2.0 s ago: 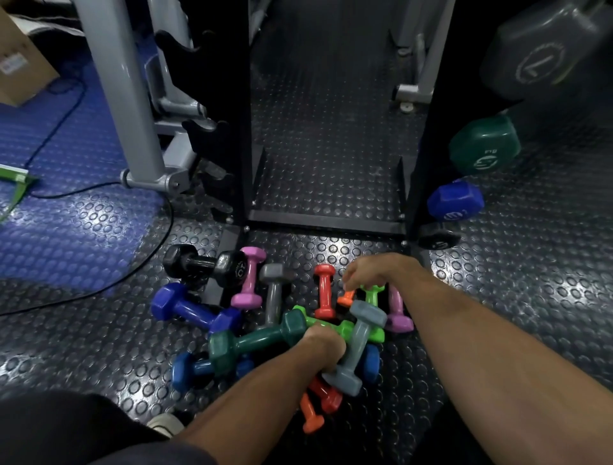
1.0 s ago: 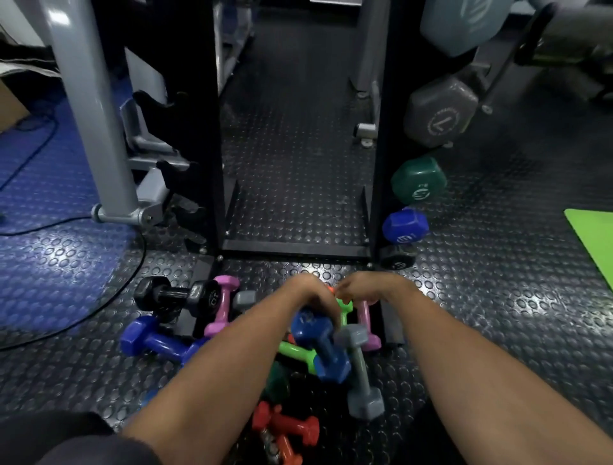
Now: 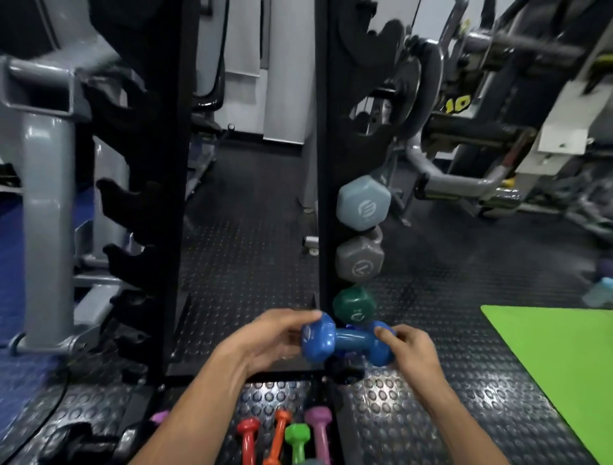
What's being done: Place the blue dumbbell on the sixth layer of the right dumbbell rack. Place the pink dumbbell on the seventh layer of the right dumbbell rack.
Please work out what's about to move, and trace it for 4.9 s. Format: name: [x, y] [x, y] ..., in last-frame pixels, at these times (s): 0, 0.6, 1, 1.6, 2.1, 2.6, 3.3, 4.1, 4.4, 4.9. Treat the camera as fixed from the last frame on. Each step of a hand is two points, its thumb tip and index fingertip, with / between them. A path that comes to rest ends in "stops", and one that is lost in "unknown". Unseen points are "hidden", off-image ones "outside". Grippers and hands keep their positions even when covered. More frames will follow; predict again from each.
blue dumbbell: [347, 340] [444, 158] [414, 118] [383, 110] [380, 111] [377, 114] hidden hidden hidden [375, 124]
pink dumbbell: [321, 436] [321, 436] [321, 436] [321, 436] [321, 436] [321, 436] [321, 436] [327, 445] [334, 445] [346, 393]
left hand: [322, 319]/[320, 326] [399, 160]/[393, 179] [420, 121]/[398, 149] [352, 97]/[405, 131] [340, 108]/[392, 151] [341, 121]/[337, 159] [273, 413]/[273, 420] [278, 410]/[277, 417] [291, 412]/[287, 415] [340, 392]/[330, 393]
right hand: [374, 329]/[382, 348] [460, 111]/[481, 135] [439, 83]/[428, 83] [392, 98]/[386, 70] [373, 99]/[364, 95] [395, 103]/[393, 94] [322, 415]/[323, 415] [324, 427]/[320, 405] [335, 427]/[332, 400] [360, 367]/[362, 353]

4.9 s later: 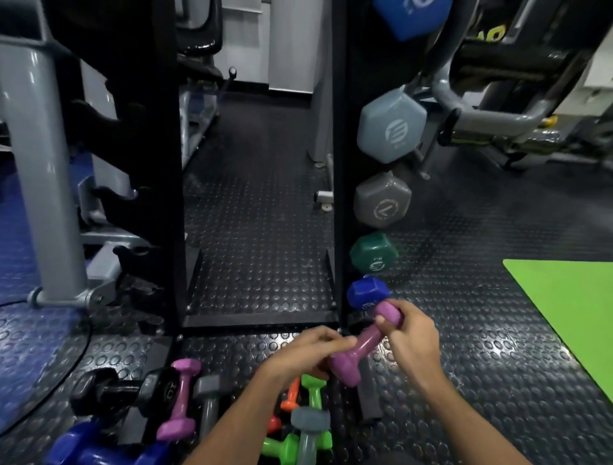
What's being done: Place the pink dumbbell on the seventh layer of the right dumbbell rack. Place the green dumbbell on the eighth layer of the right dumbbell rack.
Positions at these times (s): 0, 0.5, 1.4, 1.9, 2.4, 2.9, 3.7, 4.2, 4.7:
pink dumbbell: [366, 342] [503, 176] outside outside outside hidden hidden hidden hidden
red dumbbell: [274, 422] [274, 422] [274, 422] [274, 422] [274, 422] [274, 422] [274, 422] [267, 393] [256, 362]
left hand: [359, 342]/[348, 343] [430, 270]/[399, 233] outside outside outside [310, 172]/[307, 186] [243, 382]/[246, 384] [247, 378]/[251, 381] [249, 388]/[254, 388]
right hand: [379, 317]/[381, 304] [457, 187]/[486, 183] outside outside outside [483, 109]/[473, 127] [262, 369]/[269, 359] [272, 375]/[276, 366] [293, 368]/[306, 369]

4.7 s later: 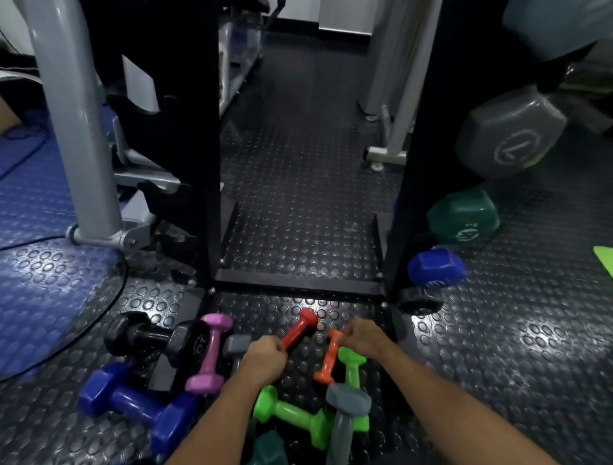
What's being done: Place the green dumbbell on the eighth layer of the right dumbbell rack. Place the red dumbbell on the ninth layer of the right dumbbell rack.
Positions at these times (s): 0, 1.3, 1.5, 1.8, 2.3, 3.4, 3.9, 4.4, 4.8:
bright green dumbbell: [353, 379] [375, 337] [378, 292] [439, 215] hidden hidden hidden hidden hidden
left hand: [282, 355]/[287, 355] [338, 320]/[331, 336] [339, 281]/[346, 307] [403, 267]/[382, 225] unknown
right hand: [331, 339]/[345, 343] [374, 329]/[383, 298] [391, 280]/[420, 264] [465, 195]/[522, 191] unknown

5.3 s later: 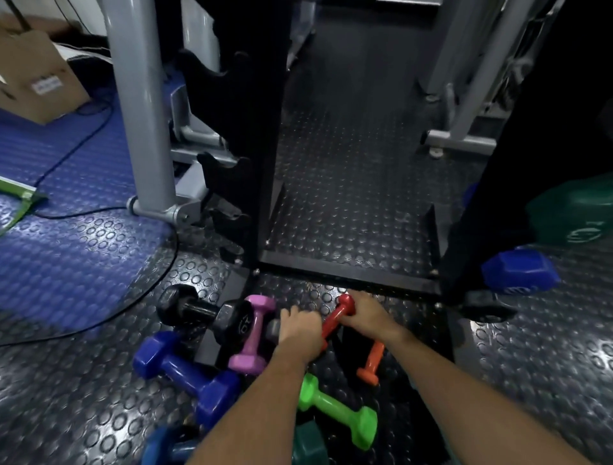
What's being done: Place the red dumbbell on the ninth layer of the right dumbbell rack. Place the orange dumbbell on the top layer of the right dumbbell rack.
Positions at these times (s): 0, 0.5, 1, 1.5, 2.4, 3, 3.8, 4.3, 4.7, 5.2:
red dumbbell: [333, 320] [351, 318] [424, 221] hidden hidden hidden hidden hidden hidden hidden
left hand: [320, 334]/[311, 322] [337, 345]/[328, 320] [377, 242]/[365, 215] unknown
right hand: [337, 321]/[345, 310] [360, 302]/[367, 302] [449, 238]/[478, 236] unknown

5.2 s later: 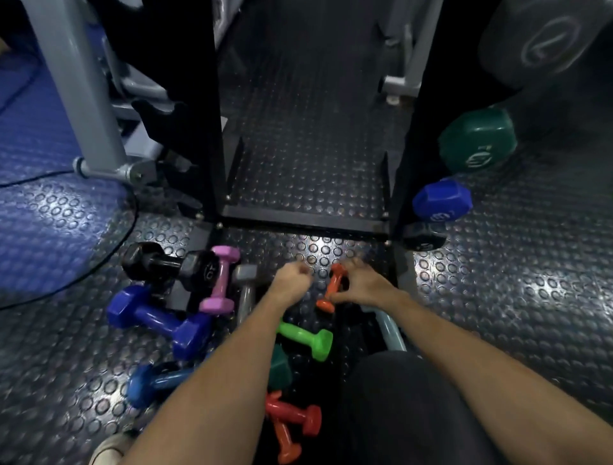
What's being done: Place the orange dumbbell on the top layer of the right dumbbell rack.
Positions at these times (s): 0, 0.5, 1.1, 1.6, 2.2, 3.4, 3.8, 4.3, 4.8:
orange dumbbell: [332, 288] [331, 279] [336, 273] [394, 54] hidden hidden hidden hidden hidden
left hand: [309, 281]/[311, 276] [309, 298]/[312, 292] [325, 310]/[321, 292] [314, 186]/[320, 164] unknown
right hand: [325, 301]/[340, 269] [324, 314]/[339, 257] [348, 275]/[351, 271] [373, 167]/[391, 162] unknown

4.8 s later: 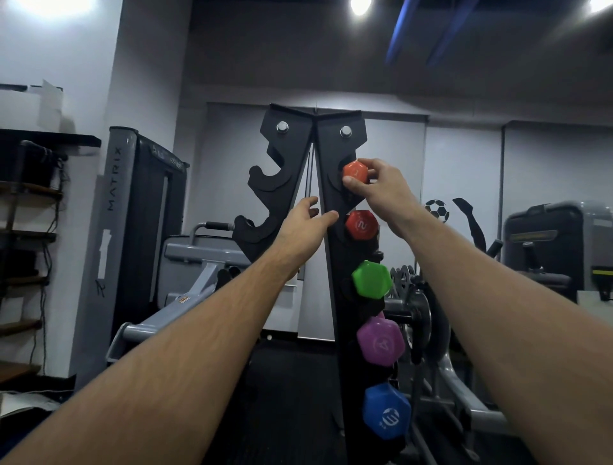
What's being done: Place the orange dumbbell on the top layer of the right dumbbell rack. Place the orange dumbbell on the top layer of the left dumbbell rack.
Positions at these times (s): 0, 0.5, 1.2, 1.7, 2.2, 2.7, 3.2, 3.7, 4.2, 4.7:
left hand: [338, 210]/[318, 195] [339, 211]/[318, 196] [345, 212]/[323, 193] [282, 378]/[294, 369] outside outside unknown
right hand: [343, 178]/[357, 161] [344, 175]/[357, 159] [358, 169]/[373, 157] [347, 373]/[345, 353] outside outside outside outside outside outside

